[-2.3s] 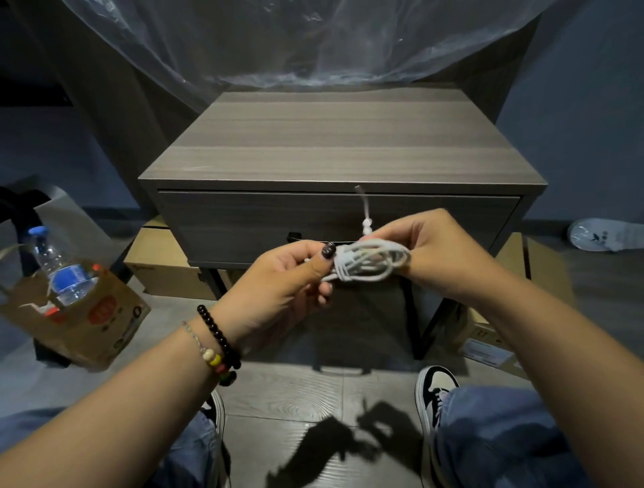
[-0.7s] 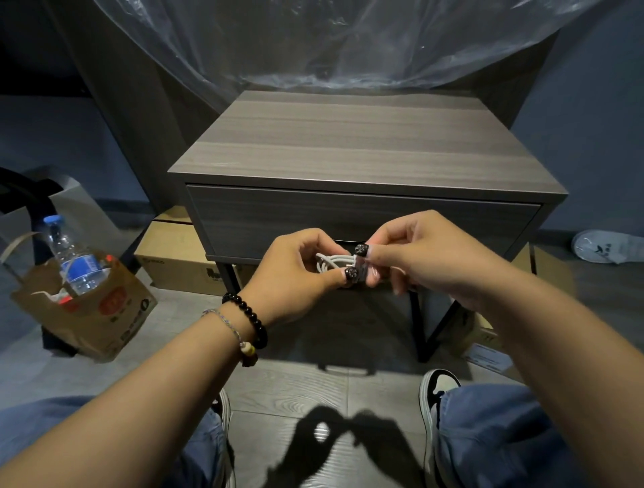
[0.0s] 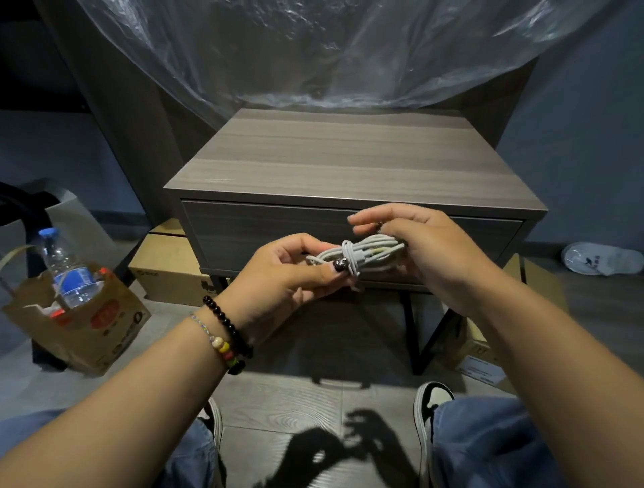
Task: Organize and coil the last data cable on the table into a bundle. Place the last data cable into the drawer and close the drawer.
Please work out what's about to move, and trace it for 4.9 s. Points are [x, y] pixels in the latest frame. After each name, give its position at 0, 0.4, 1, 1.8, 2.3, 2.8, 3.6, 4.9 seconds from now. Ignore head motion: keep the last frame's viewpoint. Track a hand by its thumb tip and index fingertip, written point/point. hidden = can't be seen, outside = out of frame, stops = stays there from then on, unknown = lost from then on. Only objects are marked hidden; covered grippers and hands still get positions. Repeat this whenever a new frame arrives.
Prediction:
coiled white data cable: [357, 255] [358, 235] [351, 229] [356, 253] [361, 292] [365, 264] [369, 197] [415, 228]
wooden drawer with black handle: [349, 244] [349, 244] [349, 244] [349, 244] [349, 244] [349, 244] [349, 244] [349, 270]
left hand: [347, 282]/[341, 257] [339, 258]/[344, 241] [331, 251]/[336, 235] [340, 264]/[335, 250] [343, 297]/[347, 278] [335, 273]/[341, 254] [347, 217]/[343, 205] [350, 275]/[346, 260]
right hand: [380, 233]/[349, 228] [377, 265]/[348, 255] [354, 270]/[346, 252] [376, 256]/[393, 256] [380, 279]/[394, 264] [370, 249]/[377, 234] [374, 206]/[371, 181] [407, 225]/[416, 197]

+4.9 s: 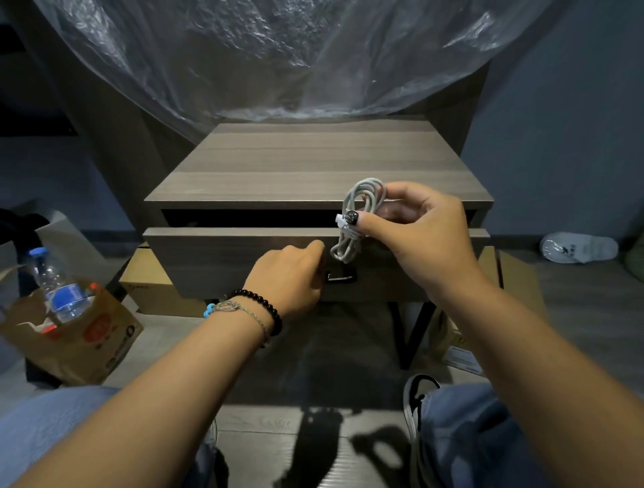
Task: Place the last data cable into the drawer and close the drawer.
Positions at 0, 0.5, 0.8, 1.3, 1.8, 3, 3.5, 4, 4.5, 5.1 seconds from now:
coiled white data cable: [355, 219] [282, 208] [238, 210] [270, 275] [273, 287] [253, 281] hidden hidden hidden hidden
wooden drawer with black handle: [318, 266] [308, 301] [301, 306] [287, 349] [289, 348] [306, 326] [309, 296] [312, 256] [314, 241] [316, 242]
left hand: [319, 270]/[315, 257] [223, 264]/[219, 257] [200, 266]/[194, 261] [190, 280]/[181, 310] [191, 280]/[185, 309] [227, 273]/[226, 255] [263, 271]/[244, 202] [273, 237]/[249, 179] [275, 224]/[254, 188] [277, 218]/[260, 173]
right hand: [356, 219]/[362, 194] [300, 193]/[304, 182] [251, 201]/[265, 189] [276, 270]/[284, 264] [283, 273]/[288, 275] [285, 251]/[306, 234] [323, 277]/[347, 205] [324, 240]/[347, 185] [342, 235]/[354, 191] [367, 172]/[378, 146]

